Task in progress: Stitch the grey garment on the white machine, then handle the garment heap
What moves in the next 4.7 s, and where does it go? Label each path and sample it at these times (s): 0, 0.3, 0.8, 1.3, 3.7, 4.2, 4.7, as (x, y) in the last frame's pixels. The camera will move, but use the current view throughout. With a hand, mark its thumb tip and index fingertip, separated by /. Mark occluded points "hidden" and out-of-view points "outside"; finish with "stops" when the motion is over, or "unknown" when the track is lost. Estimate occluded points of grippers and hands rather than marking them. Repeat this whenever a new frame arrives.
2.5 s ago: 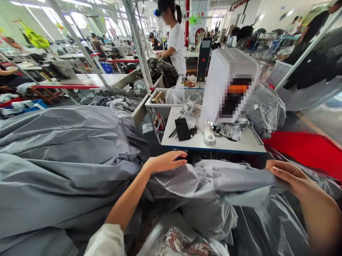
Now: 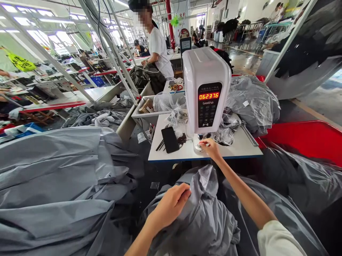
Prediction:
grey garment: (198, 217) (199, 215) (197, 207) (199, 201) (202, 206) stops
left hand: (189, 192)/(188, 199) (198, 187)/(198, 194) (193, 153)/(192, 159) (196, 142)/(191, 146) (200, 146)/(200, 143) stops
right hand: (201, 144)/(200, 144) (201, 143)/(200, 143) (203, 156)/(205, 161) (202, 140)/(202, 143) unknown

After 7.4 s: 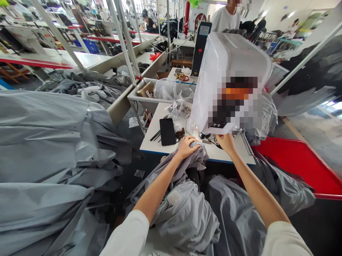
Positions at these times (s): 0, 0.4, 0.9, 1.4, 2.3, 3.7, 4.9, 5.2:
right hand: (216, 135)/(215, 136) (215, 139)/(213, 140) (217, 137)/(217, 140) (212, 137)/(211, 140) (210, 150)/(207, 149) (201, 145)/(198, 144) (205, 141)/(203, 142) (202, 143)/(203, 144)

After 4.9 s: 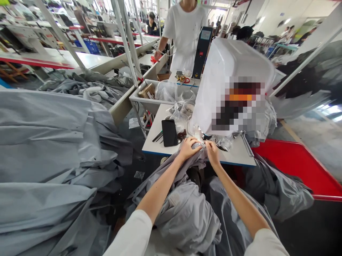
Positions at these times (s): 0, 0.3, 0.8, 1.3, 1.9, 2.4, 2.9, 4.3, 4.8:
grey garment: (188, 206) (189, 207) (183, 203) (181, 190) (184, 210) (184, 209) (187, 205) (189, 215) (184, 242)
right hand: (207, 143)/(205, 143) (204, 144)/(205, 145) (205, 146)/(205, 146) (205, 145)/(204, 145) (205, 145)/(204, 145) (205, 145)/(205, 145) (208, 143)/(207, 150) (210, 156)/(209, 160) (205, 217)/(200, 220)

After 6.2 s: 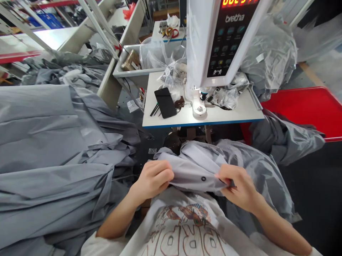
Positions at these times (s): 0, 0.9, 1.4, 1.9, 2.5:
grey garment: (193, 167) (183, 179) (183, 181) (207, 199) (209, 183)
left hand: (167, 172)/(166, 183) (161, 214)/(165, 210) (155, 176)/(157, 174) (196, 184)/(198, 176) (194, 156)/(194, 148)
right hand: (219, 176)/(214, 178) (202, 170)/(200, 169) (206, 165)/(206, 161) (254, 239)/(257, 243) (258, 160)/(254, 157)

